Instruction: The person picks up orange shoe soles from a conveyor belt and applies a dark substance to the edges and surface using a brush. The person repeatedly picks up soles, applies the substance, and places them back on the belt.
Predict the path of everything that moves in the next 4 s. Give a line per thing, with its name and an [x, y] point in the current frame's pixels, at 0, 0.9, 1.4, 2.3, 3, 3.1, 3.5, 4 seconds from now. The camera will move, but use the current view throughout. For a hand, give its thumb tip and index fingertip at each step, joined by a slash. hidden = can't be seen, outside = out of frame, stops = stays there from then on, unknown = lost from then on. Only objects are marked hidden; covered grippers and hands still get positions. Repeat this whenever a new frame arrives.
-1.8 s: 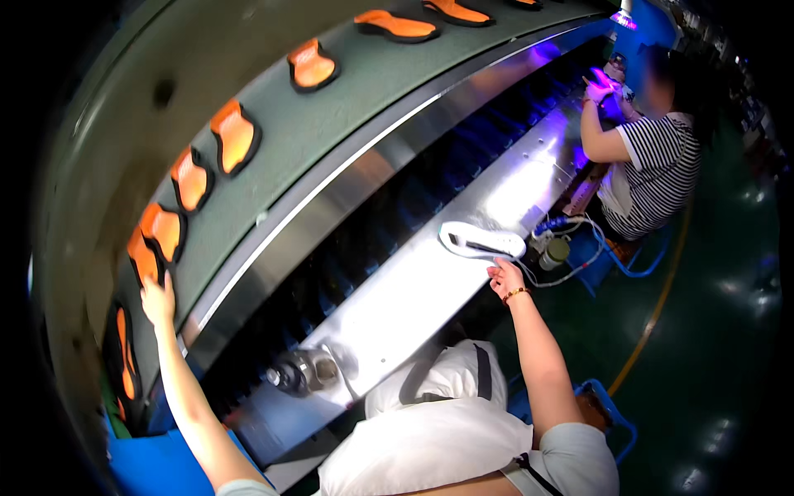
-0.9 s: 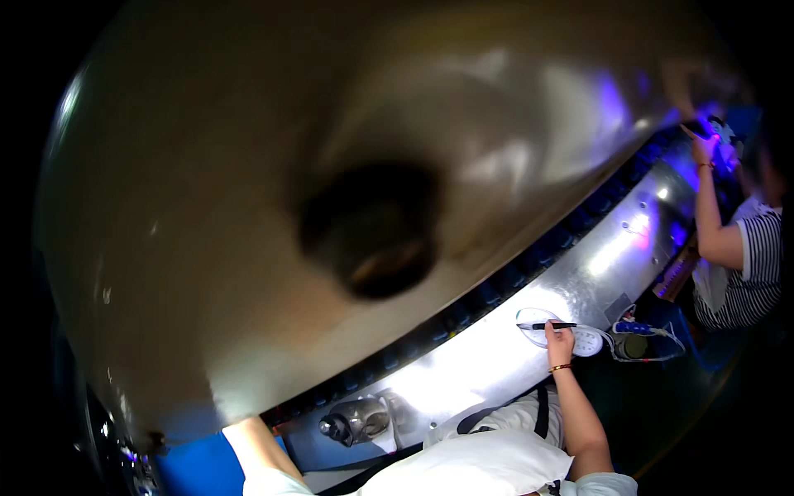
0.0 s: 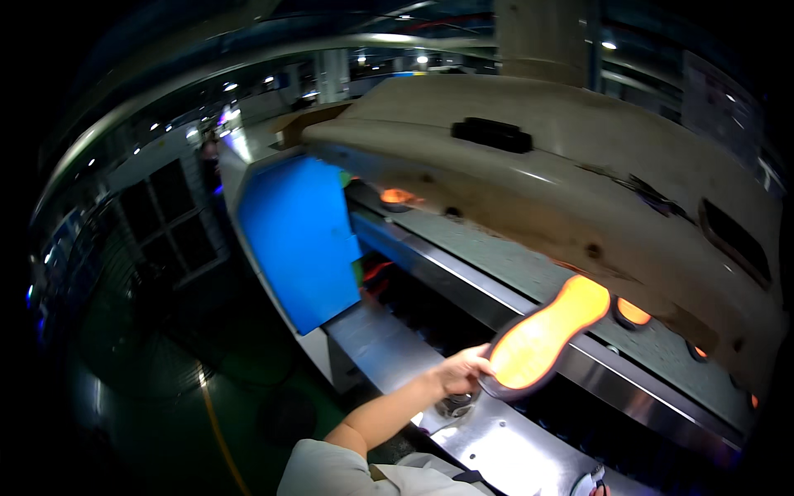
black glue brush with hose: [597, 481] [592, 474] [592, 442] outside [580, 491] outside outside outside
orange sole with black rim: [548, 335] [548, 447] [547, 466] [540, 457] [555, 422] [555, 416] [565, 410] [599, 409]
left hand: [493, 371]/[511, 352] [542, 410]/[573, 426] [529, 418]/[569, 431] [521, 408]/[561, 420] [523, 376]/[563, 379] [523, 372]/[563, 374] [537, 355]/[581, 366] [540, 424]/[568, 421]
right hand: [606, 471]/[611, 468] [590, 471]/[597, 462] [596, 443]/[598, 435] outside/[545, 492] outside/[579, 484] outside outside outside

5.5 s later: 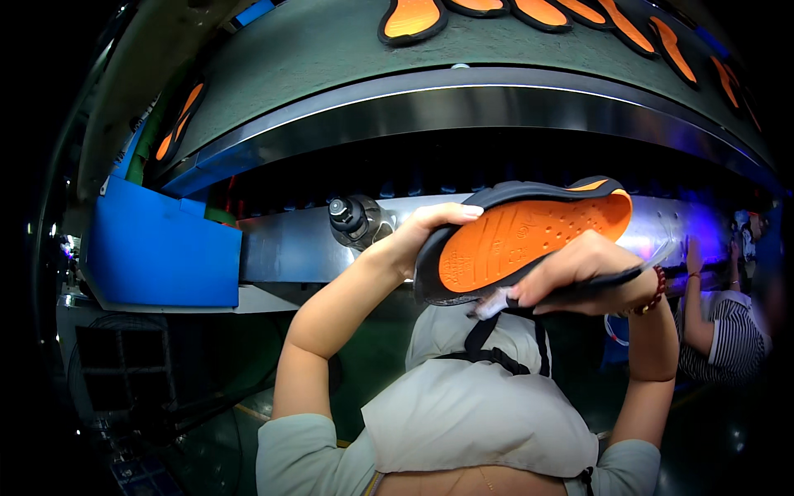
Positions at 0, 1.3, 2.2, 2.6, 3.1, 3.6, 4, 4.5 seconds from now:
black glue brush with hose: [558, 291] [561, 213] [570, 270] [576, 265] [576, 241] [553, 258] [548, 298] [546, 297]
orange sole with black rim: [527, 242] [493, 238] [505, 248] [532, 248] [523, 229] [446, 195] [423, 174] [505, 147]
left hand: [472, 207]/[496, 221] [453, 190]/[516, 197] [462, 203]/[507, 207] [493, 204]/[526, 209] [457, 194]/[525, 191] [369, 188]/[442, 151] [344, 172]/[434, 122] [431, 204]/[482, 194]
right hand: [540, 304]/[527, 297] [554, 214]/[552, 201] [555, 274]/[557, 259] [561, 272]/[556, 255] [564, 248]/[562, 232] [544, 270]/[542, 250] [534, 313]/[528, 297] [538, 311]/[530, 295]

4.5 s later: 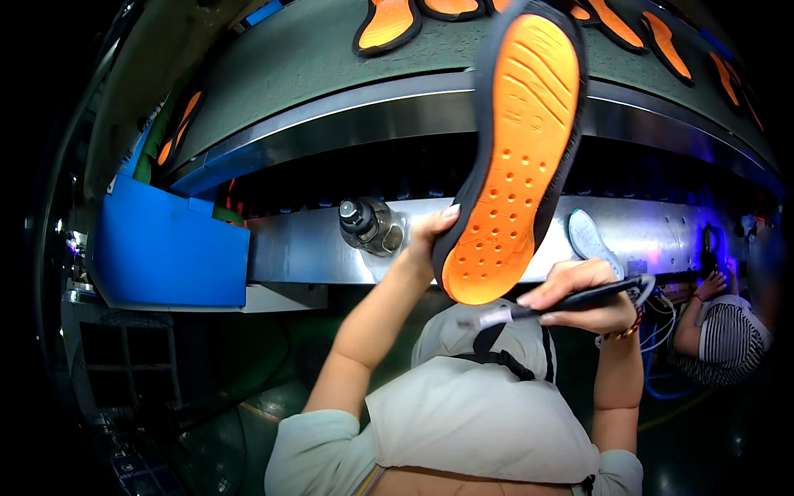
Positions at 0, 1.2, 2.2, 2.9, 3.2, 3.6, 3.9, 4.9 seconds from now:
black glue brush with hose: [552, 304] [588, 281] [567, 281] [603, 268] [591, 234] [580, 229] [539, 208] [571, 264]
orange sole with black rim: [515, 155] [502, 263] [453, 237] [213, 99] stops
orange sole with black rim: [387, 24] [387, 24] [387, 24] [381, 34] [377, 89] [410, 218] [480, 236] [511, 233]
left hand: [441, 210]/[492, 200] [454, 234]/[460, 241] [387, 261]/[427, 257] [383, 58]/[374, 57] [330, 121]/[322, 115] [368, 237]/[430, 201] [418, 206]/[480, 178] [446, 182]/[503, 165]
right hand: [544, 317]/[536, 301] [587, 294]/[581, 288] [582, 290]/[571, 273] [605, 274]/[606, 257] [605, 239]/[594, 229] [608, 239]/[603, 227] [547, 213]/[541, 197] [543, 274]/[542, 258]

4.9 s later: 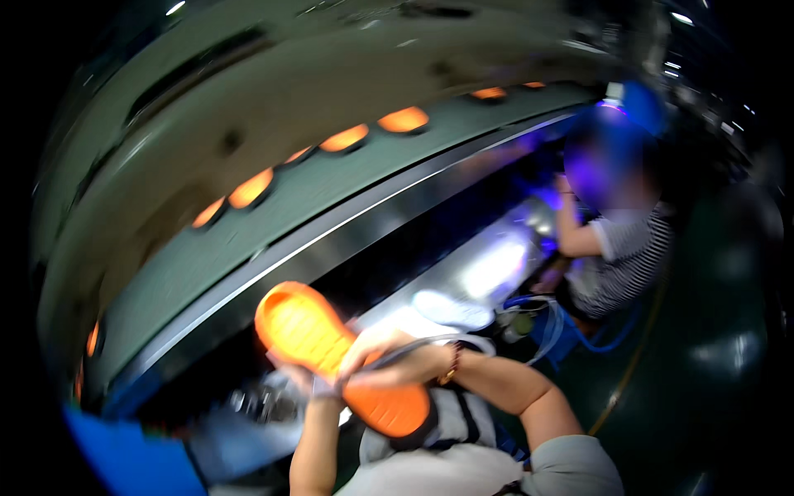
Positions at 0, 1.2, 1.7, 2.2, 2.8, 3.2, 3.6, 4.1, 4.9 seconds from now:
black glue brush with hose: [378, 362] [393, 338] [405, 337] [439, 338] [406, 358] [409, 345] [442, 380] [466, 359] [453, 370]
orange sole with black rim: [341, 360] [341, 327] [311, 332] [306, 333] [322, 280] [316, 283] [335, 289] [394, 372] [347, 355]
left hand: [270, 352]/[303, 315] [267, 331]/[313, 280] [241, 351]/[269, 291] [227, 351]/[255, 293] [294, 369]/[332, 316] [287, 349]/[317, 308] [297, 333]/[323, 310] [356, 356]/[382, 356] [304, 353]/[341, 332]
right hand: [360, 383]/[351, 372] [381, 353]/[373, 343] [406, 351]/[395, 341] [441, 350]/[431, 338] [417, 364]/[408, 353] [411, 355]/[403, 343] [428, 398]/[413, 394] [455, 377]/[444, 375] [453, 376]/[439, 367]

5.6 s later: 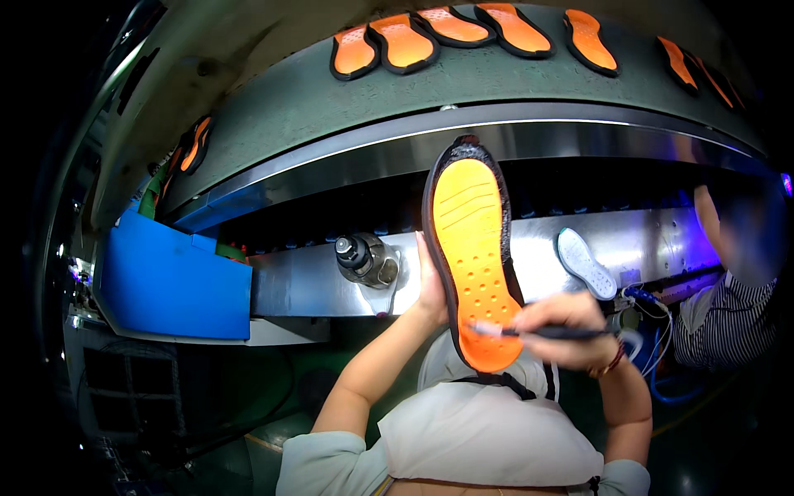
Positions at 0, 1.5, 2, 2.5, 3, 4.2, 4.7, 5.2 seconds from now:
black glue brush with hose: [540, 332] [559, 312] [550, 286] [544, 265] [559, 307] [585, 323] [598, 297] [576, 250]
orange sole with black rim: [474, 258] [491, 206] [482, 200] [505, 166] [510, 183] [504, 308] [509, 284] [383, 188]
orange sole with black rim: [354, 52] [354, 52] [354, 52] [354, 52] [354, 52] [354, 52] [354, 52] [342, 75]
left hand: [418, 232]/[485, 230] [410, 189]/[483, 162] [396, 195]/[463, 161] [418, 207]/[486, 177] [430, 239]/[475, 218] [460, 268]/[474, 281] [467, 270]/[490, 274] [318, 228]/[363, 212]
right hand: [528, 331]/[523, 320] [533, 326]/[527, 314] [528, 305]/[525, 292] [536, 275]/[529, 262] [543, 315]/[542, 297] [584, 340]/[577, 334] [591, 311]/[585, 296] [594, 275]/[593, 260]

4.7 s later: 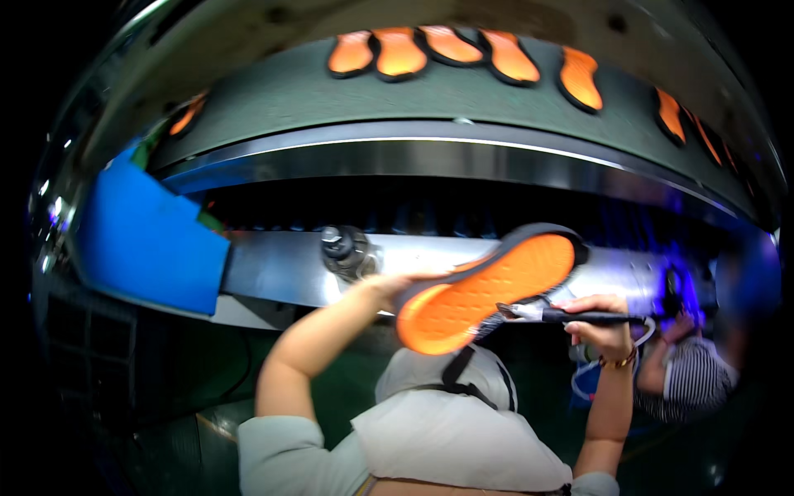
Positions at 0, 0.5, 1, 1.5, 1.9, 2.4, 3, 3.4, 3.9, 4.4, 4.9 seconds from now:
black glue brush with hose: [568, 316] [554, 269] [539, 319] [538, 309] [527, 291] [557, 294] [539, 257] [520, 360] [550, 325] [549, 373] [554, 370]
orange sole with black rim: [490, 289] [383, 181] hidden hidden hidden hidden [240, 99] stops
orange sole with black rim: [351, 55] [344, 72] [337, 90] [331, 108] [326, 133] [423, 278] [501, 309] [453, 277] [483, 298] [463, 263] [469, 251]
left hand: [448, 272]/[468, 282] [312, 206]/[359, 200] [343, 94]/[337, 80] [310, 96]/[299, 78] [368, 189]/[373, 159] [370, 260]/[407, 225] [444, 270]/[504, 264] [396, 248]/[452, 235] [414, 258]/[474, 241] [381, 234]/[446, 210] [378, 202]/[447, 182]
right hand: [559, 328]/[556, 313] [567, 295]/[568, 281] [542, 321]/[538, 311] [532, 310]/[531, 299] [529, 296]/[528, 286] [554, 302]/[551, 288] [535, 260]/[533, 248] [504, 356]/[505, 347] [533, 328]/[529, 315] [534, 375]/[533, 366] [542, 380]/[541, 372]

